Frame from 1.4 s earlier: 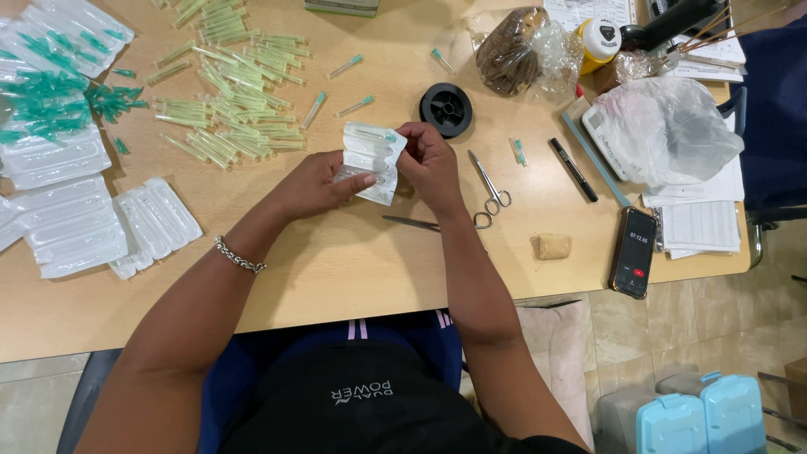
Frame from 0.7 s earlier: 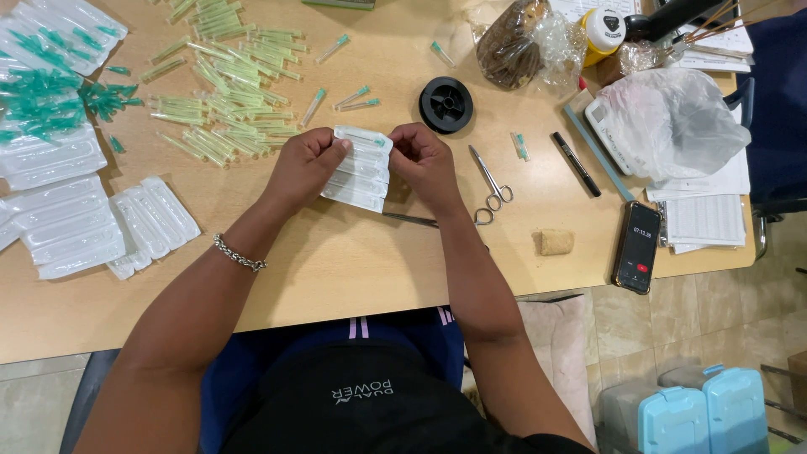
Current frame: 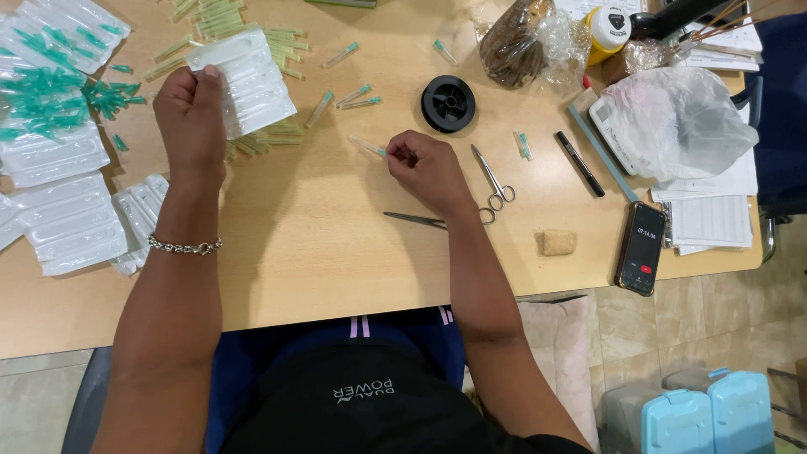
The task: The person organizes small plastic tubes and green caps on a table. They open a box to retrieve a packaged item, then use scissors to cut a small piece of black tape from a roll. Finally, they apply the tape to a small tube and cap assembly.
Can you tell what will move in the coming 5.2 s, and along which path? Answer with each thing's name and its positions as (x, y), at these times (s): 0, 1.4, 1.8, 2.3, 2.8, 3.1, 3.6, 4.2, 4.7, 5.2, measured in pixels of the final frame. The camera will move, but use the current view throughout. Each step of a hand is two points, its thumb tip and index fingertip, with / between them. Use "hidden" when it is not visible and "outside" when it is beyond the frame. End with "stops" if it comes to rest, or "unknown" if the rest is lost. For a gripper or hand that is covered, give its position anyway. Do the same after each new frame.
black spool of green nylon line: (448, 103) (450, 107) (439, 103) (402, 137) (414, 141) (417, 141) (414, 141) (406, 147) (403, 149) (451, 111)
left hand: (210, 66)/(198, 107) (98, 68)/(33, 22) (367, 150)/(356, 117) (379, 167)/(385, 144) (384, 171)/(373, 142) (390, 177)/(385, 139) (381, 166)/(383, 143) (373, 169)/(378, 172) (362, 152)/(358, 160) (322, 125)/(314, 130)
right hand: (391, 161)/(390, 159) (425, 119)/(458, 96) (420, 126)/(447, 106) (372, 175)/(430, 141) (376, 170)/(458, 122) (385, 175)/(459, 116) (393, 177)/(452, 116) (381, 189)/(441, 121) (407, 159)/(417, 138) (462, 122)/(453, 125)

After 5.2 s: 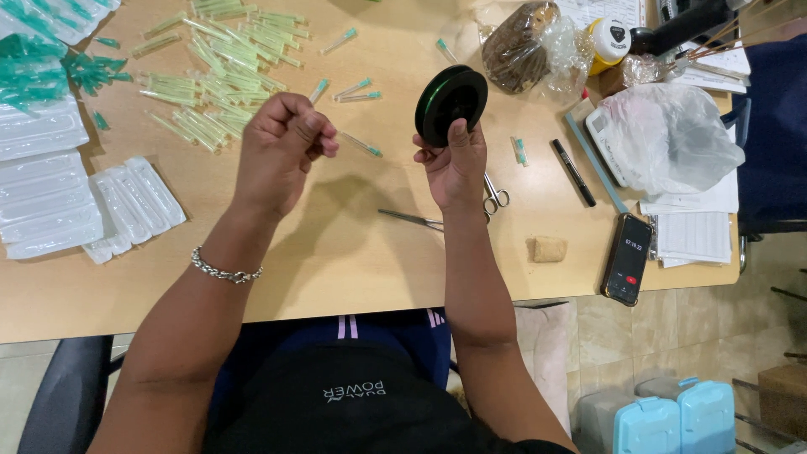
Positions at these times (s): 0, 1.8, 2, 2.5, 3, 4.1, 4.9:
black spool of green nylon line: (450, 106) (471, 92) (452, 98) (455, 97) (450, 121) stops
small steel scissors: (492, 190) (492, 190) (492, 190) (492, 190) (492, 190) (486, 181) (467, 186)
right hand: (461, 118)/(451, 121) (468, 107)/(478, 98) (449, 113)/(464, 100) (456, 106)/(468, 102) (456, 119)/(482, 127) (475, 197)/(482, 196) (471, 215)/(472, 201)

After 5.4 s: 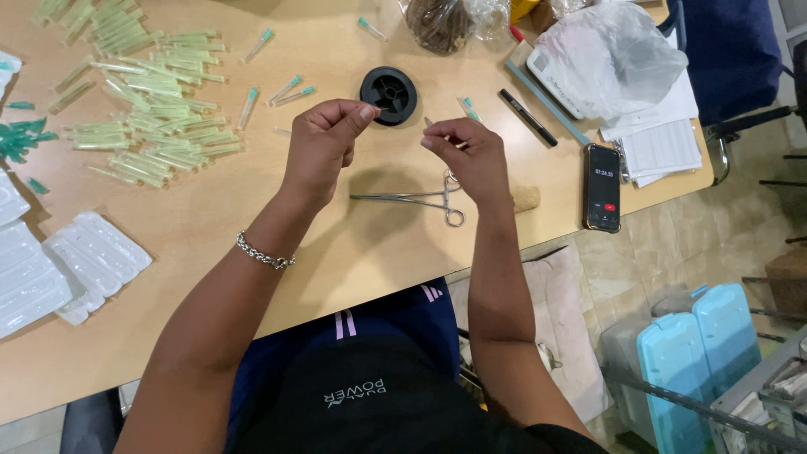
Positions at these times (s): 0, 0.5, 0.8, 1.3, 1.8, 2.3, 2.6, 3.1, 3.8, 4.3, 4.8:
small steel scissors: (439, 136) (446, 154) stops
needle with green hub: (313, 142) (313, 142) (313, 142) (313, 142) (313, 143) (313, 144) (306, 136) (308, 136) (327, 135) (312, 150) (292, 134)
clear needle cap: (282, 131) (282, 131) (282, 131) (282, 131) hidden hidden hidden hidden (293, 148) hidden hidden
left hand: (371, 106)/(376, 109) (307, 131)/(304, 136) (301, 142)/(290, 123) (306, 148)/(306, 148) (295, 138)/(293, 137) (290, 141)/(302, 142) (300, 136)/(298, 135) (299, 137)/(295, 137) (286, 143)/(285, 144) (306, 155)/(303, 154) (291, 140)/(290, 134)
right hand: (424, 145)/(427, 135) (314, 127)/(316, 122) (310, 131)/(314, 128) (305, 148)/(308, 139) (311, 142)/(308, 142) (369, 100)/(370, 102) (310, 139)/(310, 130) (310, 136)/(310, 124) (331, 128)/(332, 123) (311, 149)/(309, 143) (336, 121)/(329, 124)

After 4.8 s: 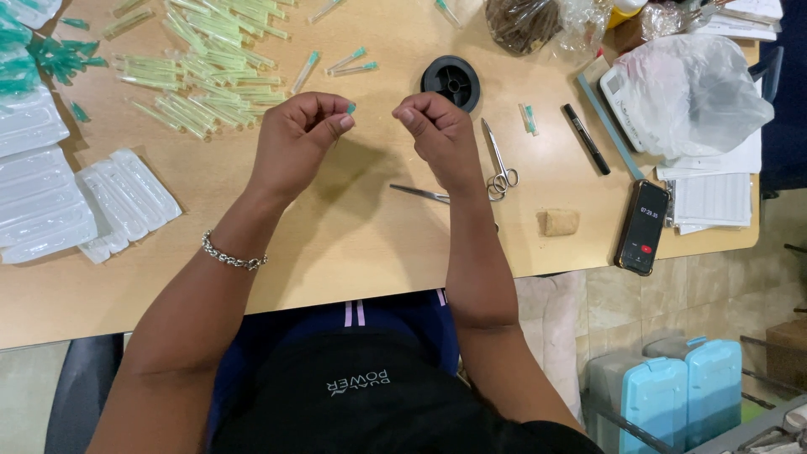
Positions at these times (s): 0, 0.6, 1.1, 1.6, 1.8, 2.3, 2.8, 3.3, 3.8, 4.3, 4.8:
needle with green hub: (351, 111) (379, 149) (382, 153) (373, 143) (372, 140) (337, 109) (316, 97) (316, 98) (320, 100) (321, 101) (326, 105)
left hand: (352, 119)/(351, 112) (378, 156)/(382, 119) (381, 160)/(387, 144) (372, 149)/(375, 151) (369, 144)/(370, 148) (340, 113)/(340, 112) (323, 101)/(326, 98) (325, 102)/(326, 103) (330, 105)/(327, 104) (330, 108)/(328, 107) (333, 110)/(331, 110)
right hand: (402, 109)/(394, 109) (401, 126)/(391, 109) (394, 132)/(383, 107) (381, 141)/(381, 120) (376, 140)/(379, 131) (403, 116)/(400, 118) (371, 146)/(374, 147) (370, 143)/(372, 143) (372, 150)/(374, 153) (370, 151)/(373, 152) (367, 144)/(369, 146)

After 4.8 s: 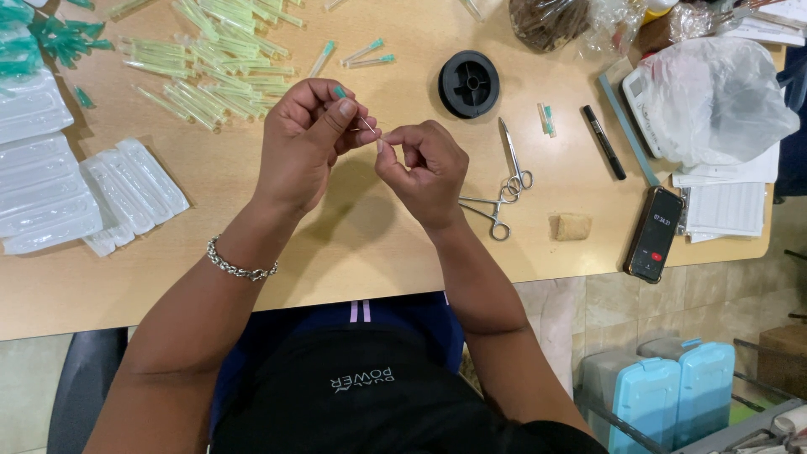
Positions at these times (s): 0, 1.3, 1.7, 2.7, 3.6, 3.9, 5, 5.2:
needle with green hub: (345, 98) (330, 90) (326, 85) (387, 138) (384, 140) stops
left hand: (352, 104)/(349, 103) (339, 92)/(336, 97) (334, 90)/(332, 93) (390, 143)/(387, 142) (384, 146)/(388, 131) (388, 147)/(392, 136) stops
right hand: (384, 140)/(387, 143) (376, 140)/(403, 126) (369, 150)/(402, 112) (393, 122)/(390, 113) (498, 79)/(487, 77) (390, 125)/(388, 116) (391, 122)/(394, 119) (407, 110)/(410, 114)

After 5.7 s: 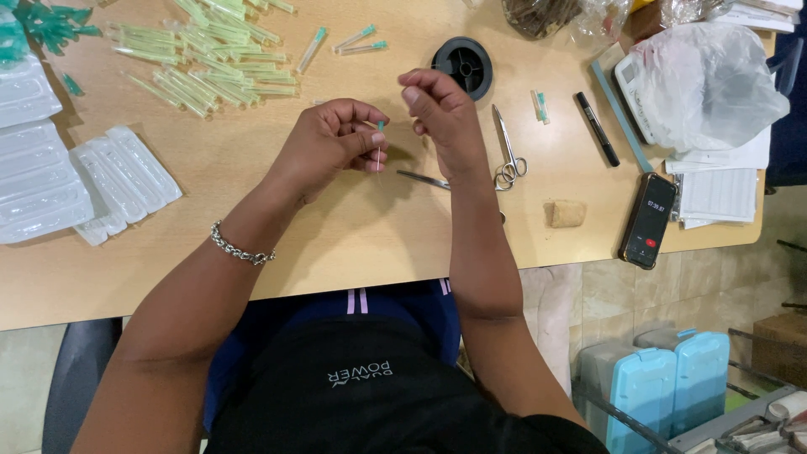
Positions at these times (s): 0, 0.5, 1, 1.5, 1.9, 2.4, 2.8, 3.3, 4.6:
long steel forceps: (443, 184) (443, 184) (443, 184) (443, 184) (443, 184) (443, 184) (465, 185) (444, 195) (386, 192)
needle with green hub: (380, 131) (380, 132) (380, 133) (381, 133) (372, 118) (350, 97) (354, 103) (356, 104) (384, 124)
left hand: (383, 136)/(386, 124) (382, 136)/(386, 125) (382, 137)/(385, 125) (383, 138)/(387, 125) (377, 122)/(375, 112) (355, 101)/(351, 93) (358, 102)/(349, 98) (361, 105)/(351, 98) (381, 126)/(370, 120)
right hand: (409, 93)/(405, 83) (395, 102)/(397, 102) (400, 98)/(400, 98) (401, 95)/(401, 99) (398, 106)/(385, 106) (506, 181)/(512, 163) (486, 221)/(483, 195) (481, 236)/(477, 205) (359, 264)/(375, 243)

